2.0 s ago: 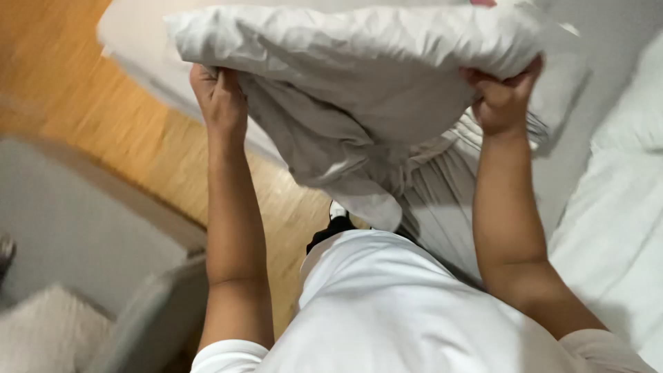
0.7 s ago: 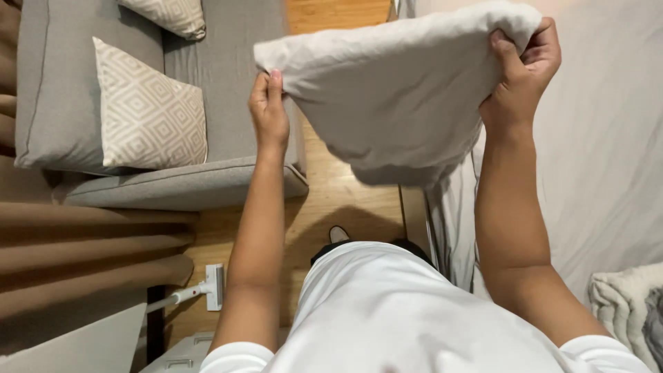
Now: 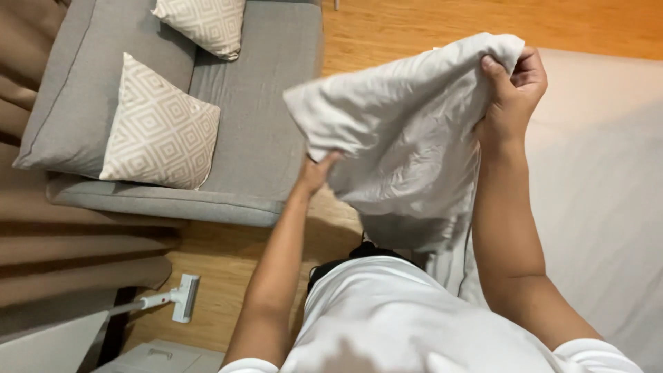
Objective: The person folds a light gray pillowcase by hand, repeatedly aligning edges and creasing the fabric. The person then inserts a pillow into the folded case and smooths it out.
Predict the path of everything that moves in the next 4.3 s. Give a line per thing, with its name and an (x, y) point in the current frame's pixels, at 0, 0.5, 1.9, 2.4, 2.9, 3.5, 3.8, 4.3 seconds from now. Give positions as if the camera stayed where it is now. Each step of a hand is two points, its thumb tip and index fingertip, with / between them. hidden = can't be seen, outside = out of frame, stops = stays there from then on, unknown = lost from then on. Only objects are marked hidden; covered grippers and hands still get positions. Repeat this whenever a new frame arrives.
light gray pillowcase: (409, 130) (379, 96) (371, 67) (360, 73) (374, 74) (388, 83) (402, 77) (422, 48)
left hand: (342, 152)/(335, 133) (354, 50)/(362, 53) (337, 26)/(342, 21) (362, 46)/(372, 30) (374, 48)/(383, 15) (374, 16)/(383, 8) (419, 57)/(396, 16) (370, 51)/(370, 35)
right hand: (484, 59)/(504, 61) (385, 164)/(394, 90) (439, 17)/(437, 17) (395, 57)/(400, 30) (424, 46)/(421, 39) (393, 91)/(417, 38) (423, 52)/(409, 52) (477, 5)/(478, 13)

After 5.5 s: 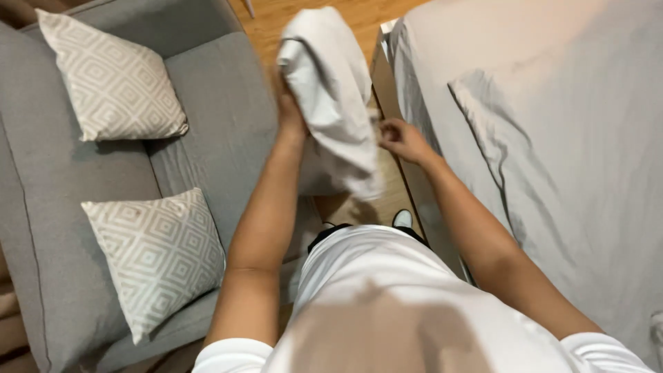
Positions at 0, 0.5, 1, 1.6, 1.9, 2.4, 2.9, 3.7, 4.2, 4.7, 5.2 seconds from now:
light gray pillowcase: (331, 104) (326, 104) (366, 102) (403, 73) (417, 59) (414, 66) (422, 40) (401, 73) (443, 133) (452, 149) (428, 162)
left hand: (275, 68)/(286, 52) (277, 42)/(279, 29) (347, 55)/(345, 43) (408, 39)/(392, 56) (406, 33)/(390, 19) (391, 20)/(398, 10) (374, 51)/(383, 33) (407, 82)/(410, 25) (435, 112)/(445, 105) (424, 142)/(406, 87) (422, 132)/(435, 125)
right hand: (380, 143)/(380, 128) (386, 192)/(388, 188) (368, 135)/(383, 121) (401, 57)/(391, 1) (418, 17)/(417, 6) (430, 31)/outside (449, 8)/(446, 6) (431, 58)/(436, 39) (461, 135)/(460, 81) (488, 119)/(487, 122) (449, 171)/(460, 100)

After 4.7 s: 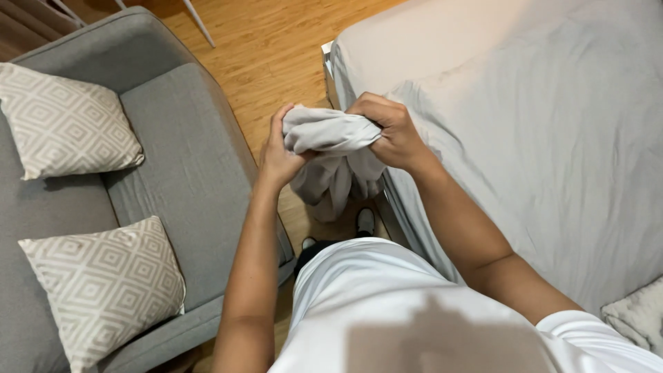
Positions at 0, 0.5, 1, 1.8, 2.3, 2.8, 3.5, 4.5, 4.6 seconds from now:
light gray pillowcase: (334, 153) (308, 168) (279, 199) (235, 252) (282, 305) outside outside outside outside
left hand: (318, 149)/(292, 98) (303, 140)/(313, 132) (268, 208)/(265, 153) (230, 270)/(196, 246) (241, 307)/(261, 319) outside outside outside outside
right hand: (345, 123)/(344, 126) (323, 175)/(316, 107) (298, 191)/(289, 157) (264, 226)/(237, 204) (277, 271)/(242, 251) (209, 364)/(197, 341) (223, 362)/(204, 343) outside outside

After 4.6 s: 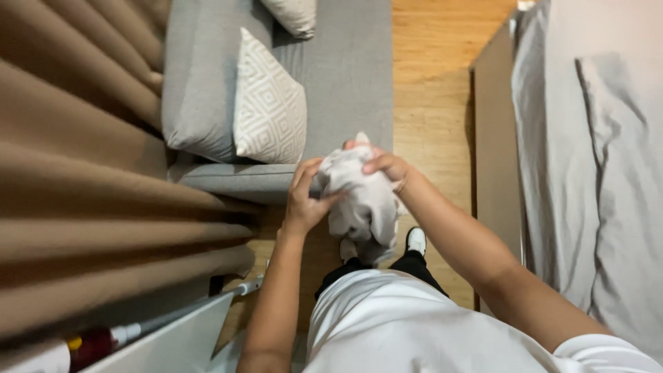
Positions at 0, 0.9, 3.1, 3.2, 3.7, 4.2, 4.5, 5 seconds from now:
light gray pillowcase: (363, 197) (535, 215) outside outside outside outside outside outside
left hand: (346, 192)/(326, 165) (534, 208)/(548, 166) outside outside outside outside outside outside
right hand: (358, 172)/(340, 147) (578, 198)/(596, 193) outside outside outside outside outside outside

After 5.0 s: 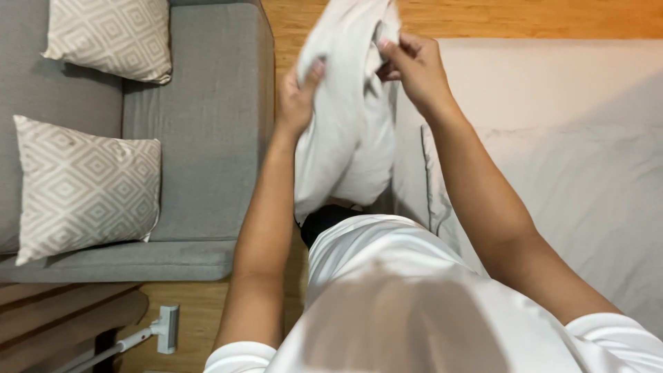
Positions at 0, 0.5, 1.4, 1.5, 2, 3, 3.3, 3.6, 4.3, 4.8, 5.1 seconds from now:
light gray pillowcase: (347, 114) (358, 98) (303, 73) (299, 78) (271, 65) (320, 39) (304, 33) (291, 29) (281, 41) (304, 73) (326, 82)
left hand: (320, 66)/(324, 58) (329, 35)/(347, 28) (256, 27)/(277, 36) (250, 19)/(266, 22) (217, 8)/outside outside outside outside outside (252, 20)/(260, 5) (257, 29)/(264, 17)
right hand: (381, 42)/(386, 57) (380, 61)/(384, 61) (339, 49)/(341, 44) (348, 34)/(350, 49) (336, 11)/(327, 5) outside (395, 8)/(391, 1) (404, 6)/outside (380, 23)/(381, 23) (359, 75)/(364, 61) (405, 77)/(405, 68)

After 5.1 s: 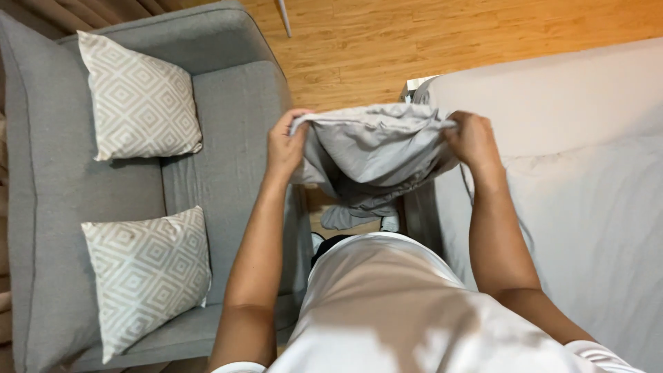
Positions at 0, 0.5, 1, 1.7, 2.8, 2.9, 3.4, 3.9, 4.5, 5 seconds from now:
light gray pillowcase: (373, 153) (387, 143) (357, 153) (333, 158) (358, 166) (357, 171) (362, 188) (381, 155) (365, 144) (366, 170)
left hand: (305, 123)/(312, 112) (306, 128)/(318, 119) (278, 148)/(278, 145) (254, 143)/(253, 133) (259, 146)/(257, 139) (266, 147)/(266, 155) (361, 156)/(366, 142) (326, 165)/(323, 162) (217, 167)/(215, 158) (341, 140)/(341, 134)
right hand: (447, 131)/(446, 122) (485, 87)/(477, 75) (488, 73)/(494, 74) (474, 122)/(472, 110) (482, 125)/(479, 102) (476, 126)/(469, 112) (361, 162)/(350, 146) (427, 93)/(421, 84) (508, 51)/(516, 51) (381, 164)/(370, 151)

